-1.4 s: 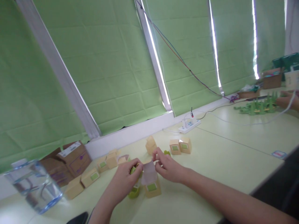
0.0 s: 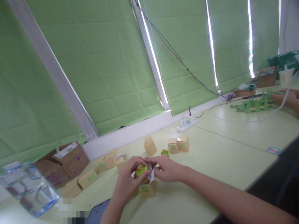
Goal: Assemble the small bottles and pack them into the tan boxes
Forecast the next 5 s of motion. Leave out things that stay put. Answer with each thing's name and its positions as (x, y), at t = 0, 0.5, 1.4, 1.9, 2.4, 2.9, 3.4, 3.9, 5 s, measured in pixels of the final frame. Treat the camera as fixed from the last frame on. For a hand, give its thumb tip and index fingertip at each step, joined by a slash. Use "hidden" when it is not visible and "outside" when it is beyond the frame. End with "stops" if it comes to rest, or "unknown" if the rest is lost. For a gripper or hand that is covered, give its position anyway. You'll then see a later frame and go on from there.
tan box with green label: (148, 187) (147, 185) (154, 180) (154, 181) (155, 181) (155, 178) (153, 178) (159, 159) (172, 149)
green plastic bottle shell: (165, 154) (165, 154) (165, 154) (165, 154) (165, 154) (165, 154) (161, 160) hidden (161, 158)
left hand: (149, 171)/(147, 166) (147, 171)/(147, 173) (148, 171)/(142, 158) (146, 172)/(152, 170) (151, 174)/(153, 173) (154, 180)/(151, 179) (153, 180)/(153, 170) (145, 173)/(145, 165) (131, 172)/(137, 166)
right hand: (157, 171)/(141, 165) (156, 168)/(143, 161) (151, 167)/(154, 156) (151, 167)/(150, 167) (151, 170)/(149, 169) (159, 153)/(157, 154) (160, 160)/(158, 160) (159, 160)/(157, 149) (169, 165)/(164, 167)

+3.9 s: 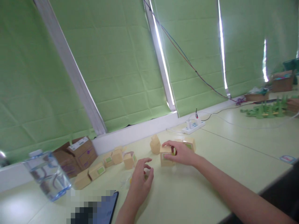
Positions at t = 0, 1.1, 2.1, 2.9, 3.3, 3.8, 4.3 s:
tan box with green label: (167, 156) (180, 148) stops
green plastic bottle shell: hidden (170, 154) (155, 163) (153, 163) (155, 164) (158, 164) (158, 165)
tiny metal insert: hidden hidden (167, 173) (166, 173) (163, 163) (156, 165) (157, 166)
left hand: (152, 169)/(152, 161) (138, 167)/(144, 162) (158, 174)/(155, 160) (152, 170)/(150, 158) (151, 171)/(152, 158) (154, 173)/(155, 161) (155, 174)/(156, 161)
right hand: (166, 158)/(163, 147) (174, 164)/(169, 165) (159, 167)/(157, 166) (168, 173)/(167, 172) (165, 162)/(164, 163) (162, 166)/(156, 165) (161, 168)/(158, 167)

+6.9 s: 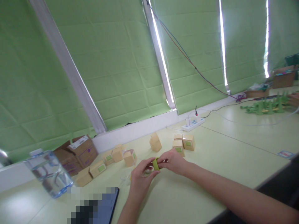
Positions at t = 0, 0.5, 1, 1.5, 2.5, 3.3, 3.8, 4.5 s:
green plastic bottle shell: (156, 164) (156, 161) (160, 164) (160, 165) (160, 166) (137, 159) (147, 161) (151, 161)
small white bottle piece: hidden hidden hidden hidden hidden (152, 169) (157, 169) (157, 159)
left hand: (158, 171)/(155, 159) (157, 169)/(153, 157) (156, 166)/(158, 168) (154, 169)/(153, 174) (155, 169)/(154, 161) (142, 158)/(139, 153) (151, 163)/(148, 153) (155, 167)/(151, 154)
right hand: (156, 166)/(154, 167) (160, 157)/(160, 158) (162, 161)/(167, 166) (163, 163)/(161, 165) (163, 163)/(163, 166) (156, 175)/(150, 164) (160, 175)/(157, 166) (159, 163)/(156, 152)

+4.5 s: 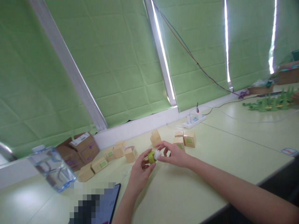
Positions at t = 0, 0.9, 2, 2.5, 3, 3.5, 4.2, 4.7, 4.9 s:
left hand: (156, 163)/(152, 150) (156, 164)/(153, 152) (153, 157)/(153, 152) (153, 159)/(152, 153) (154, 160)/(153, 153) (155, 161)/(155, 154) (150, 158)/(151, 152) stops
right hand: (159, 159)/(156, 148) (158, 160)/(157, 152) (157, 159)/(155, 152) (157, 163)/(157, 155) (157, 163)/(157, 157) (157, 164)/(155, 157) (156, 164)/(151, 159) (155, 162)/(152, 152) (155, 162)/(151, 155)

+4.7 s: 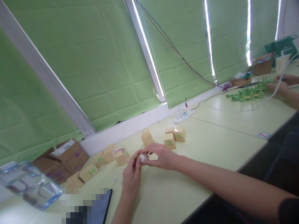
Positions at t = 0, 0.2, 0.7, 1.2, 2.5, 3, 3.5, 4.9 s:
small white bottle piece: (144, 157) (144, 159) (146, 161) (147, 154) (147, 153) (148, 156) (148, 157) (147, 163)
right hand: (144, 164)/(141, 154) (145, 164)/(140, 158) (147, 165)/(142, 163) (146, 158)/(141, 150) (148, 156)/(145, 150) (147, 158)/(145, 152) (147, 161)/(146, 156) (149, 165)/(142, 164)

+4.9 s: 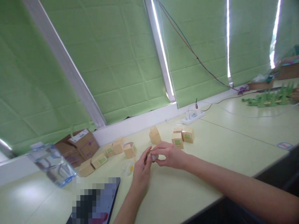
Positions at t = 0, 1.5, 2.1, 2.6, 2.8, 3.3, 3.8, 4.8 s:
small white bottle piece: (155, 157) (154, 154) (155, 154) (156, 156) (156, 155) (155, 154) stops
right hand: (156, 160)/(150, 157) (155, 160)/(149, 151) (154, 159)/(151, 152) (157, 160)/(152, 152) (157, 160)/(151, 153) (155, 160)/(150, 153) (156, 154)/(151, 147) (160, 148)/(160, 154)

